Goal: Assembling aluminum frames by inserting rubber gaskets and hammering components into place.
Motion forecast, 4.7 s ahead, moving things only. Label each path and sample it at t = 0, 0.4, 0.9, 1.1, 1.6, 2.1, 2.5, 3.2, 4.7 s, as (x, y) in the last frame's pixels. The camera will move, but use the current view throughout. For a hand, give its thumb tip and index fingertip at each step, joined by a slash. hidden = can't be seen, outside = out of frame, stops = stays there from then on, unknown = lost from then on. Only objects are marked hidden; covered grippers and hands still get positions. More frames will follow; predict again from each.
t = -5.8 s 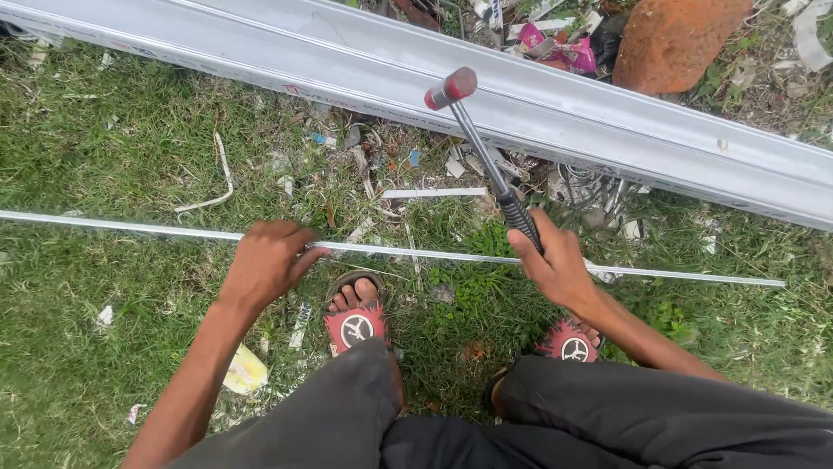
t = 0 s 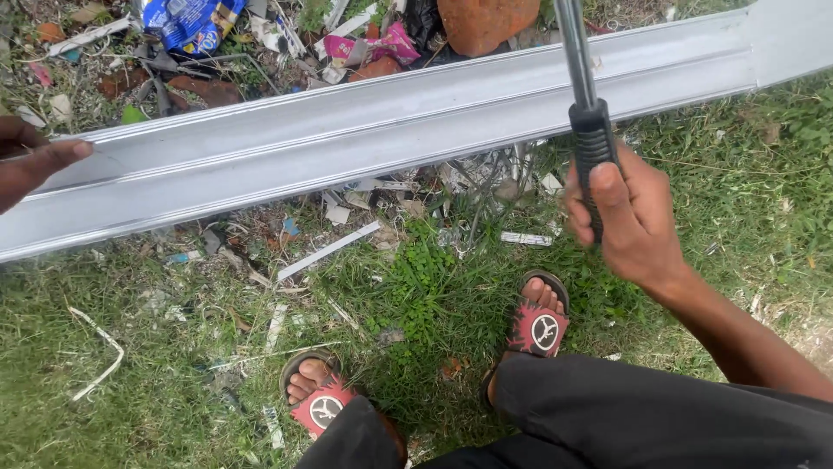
red-headed mallet with black grip: (583, 85) (487, 78) (370, 74) (441, 107) outside outside outside outside outside
right hand: (586, 172)/(567, 195) (505, 178)/(504, 198) (372, 175)/(400, 191) (344, 166)/(364, 155) outside outside outside outside outside

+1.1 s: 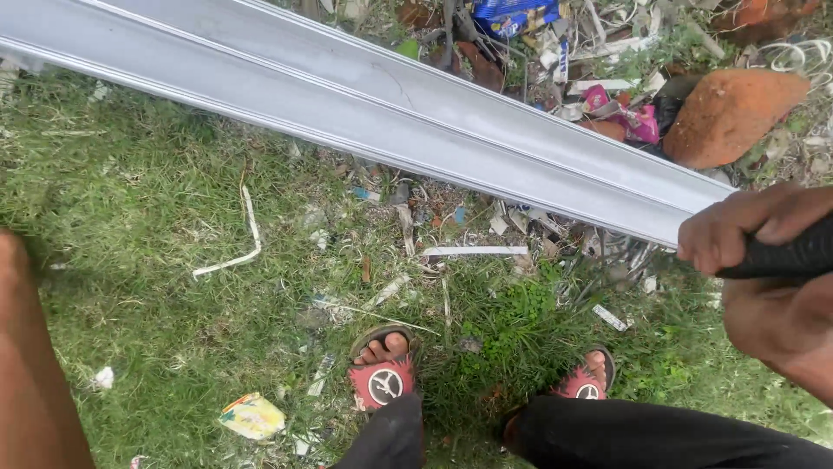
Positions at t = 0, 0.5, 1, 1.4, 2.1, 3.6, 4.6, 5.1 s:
red-headed mallet with black grip: (810, 248) outside (494, 89) outside (40, 15) hidden outside outside
right hand: (776, 269)/(730, 248) (602, 175)/(550, 177) (83, 134)/(208, 150) (46, 113)/(133, 158) outside unknown

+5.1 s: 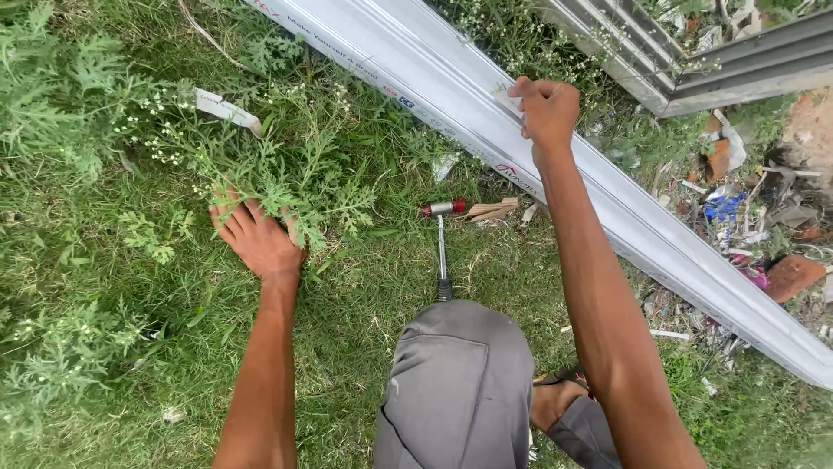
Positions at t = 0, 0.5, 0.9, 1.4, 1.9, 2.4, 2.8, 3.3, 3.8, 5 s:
red-headed mallet with black grip: (441, 250) (441, 250) (441, 250) (441, 250) (441, 250) (441, 250) (453, 254) (727, 329) (683, 296) (421, 94)
left hand: (285, 204)/(239, 181) (286, 205)/(239, 181) (285, 203)/(240, 188) (282, 200)/(239, 184) (287, 197)/(244, 189) (295, 200)/(243, 187) (248, 209)/(213, 195) (268, 208)/(232, 190) (289, 204)/(259, 195) (286, 202)/(256, 195)
right hand: (518, 78)/(507, 95) (527, 65)/(523, 73) (541, 117)/(556, 128) (574, 32)/(562, 39) (557, 33)/(552, 41) (538, 290)/(539, 292) (458, 311)/(472, 307) (629, 350)/(598, 331) (577, 310)/(556, 294) (431, 153)/(427, 175)

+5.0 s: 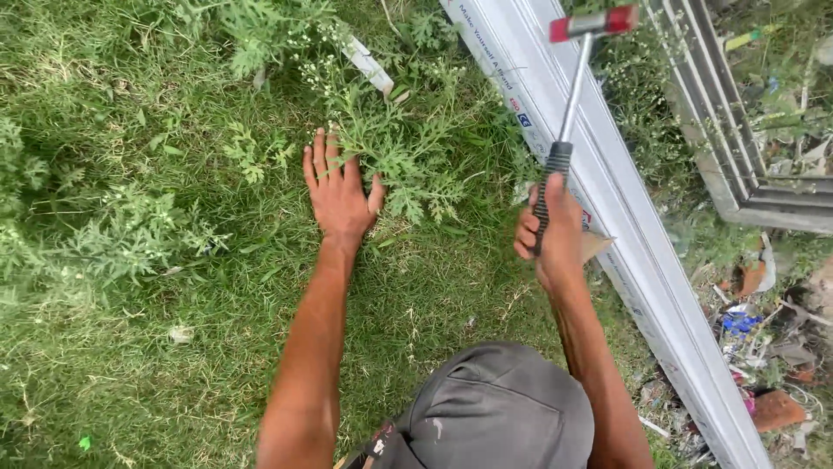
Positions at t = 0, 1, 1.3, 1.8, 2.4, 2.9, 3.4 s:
red-headed mallet with black grip: (568, 124) outside outside outside outside outside (647, 193)
left hand: (377, 173)/(350, 156) (379, 176)/(353, 156) (382, 179)/(355, 150) (389, 187)/(358, 152) (392, 182)/(354, 130) (389, 181)/(353, 130) (375, 171)/(341, 135)
right hand: (570, 178)/(544, 197) (506, 11)/(492, 61) outside/(530, 10) outside outside outside (628, 238)/(622, 255)

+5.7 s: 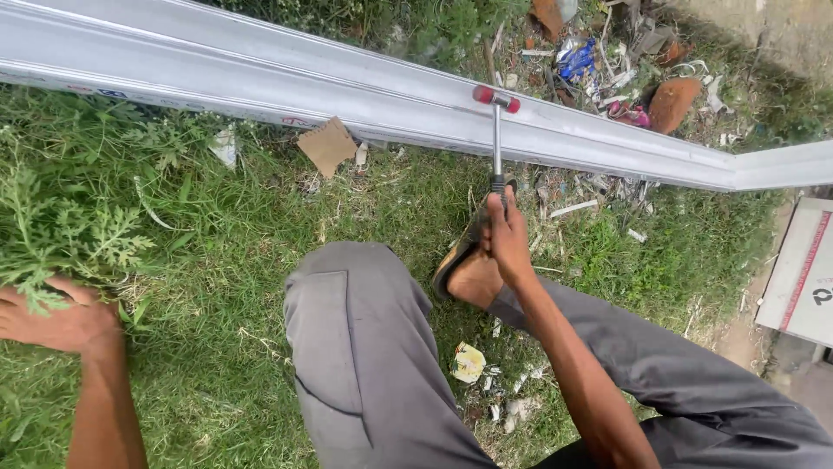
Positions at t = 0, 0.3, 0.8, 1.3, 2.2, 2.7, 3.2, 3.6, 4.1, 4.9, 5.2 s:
red-headed mallet with black grip: (497, 156) (553, 171) (461, 154) (408, 146) (349, 72) (210, 9) outside outside outside outside (71, 63)
left hand: (46, 284)/outside (44, 287)/outside (58, 287)/outside (39, 263)/outside (27, 265)/outside (37, 273)/outside (36, 272)/(1, 279) (41, 274)/(26, 285) (59, 273)/(51, 293) (79, 269)/(2, 282) (67, 264)/(34, 285)
right hand: (489, 202)/(489, 211) (486, 205)/(483, 202) (422, 205)/(422, 207) (383, 205)/(390, 214) (307, 163)/(312, 150) (170, 134)/(204, 123) (59, 94)/(119, 96) (17, 122)/(101, 142) (64, 213)/(135, 217) (243, 97)/(271, 120) (119, 131)/(168, 137)

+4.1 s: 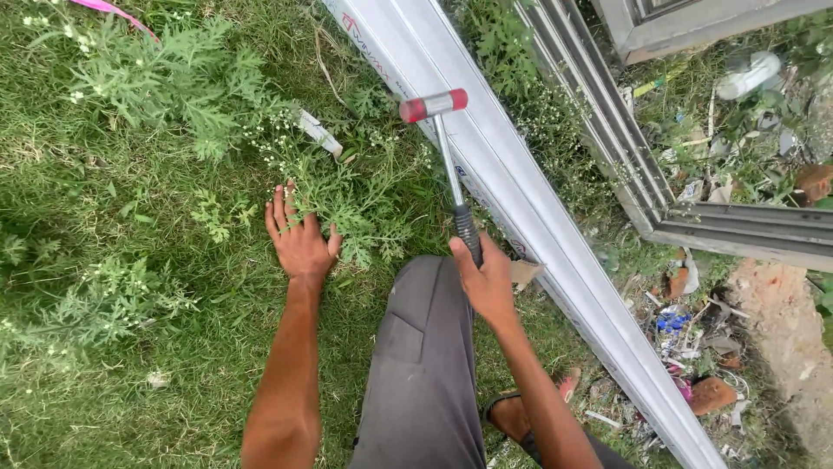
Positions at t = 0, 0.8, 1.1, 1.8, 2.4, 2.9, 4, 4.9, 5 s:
red-headed mallet with black grip: (453, 180) (662, 230) (520, 184) (511, 106) outside outside outside outside outside
left hand: (333, 224)/(311, 228) (337, 226)/(296, 202) (340, 221)/(310, 217) (332, 217)/(309, 193) (340, 223)/(308, 184) stops
right hand: (453, 241)/(465, 261) (607, 273)/(591, 280) (519, 231)/(520, 238) (488, 177)/(488, 194) (513, 53)/(503, 80) outside (430, 24)/(430, 40) (449, 88)/(451, 107) (447, 61)/(448, 72)

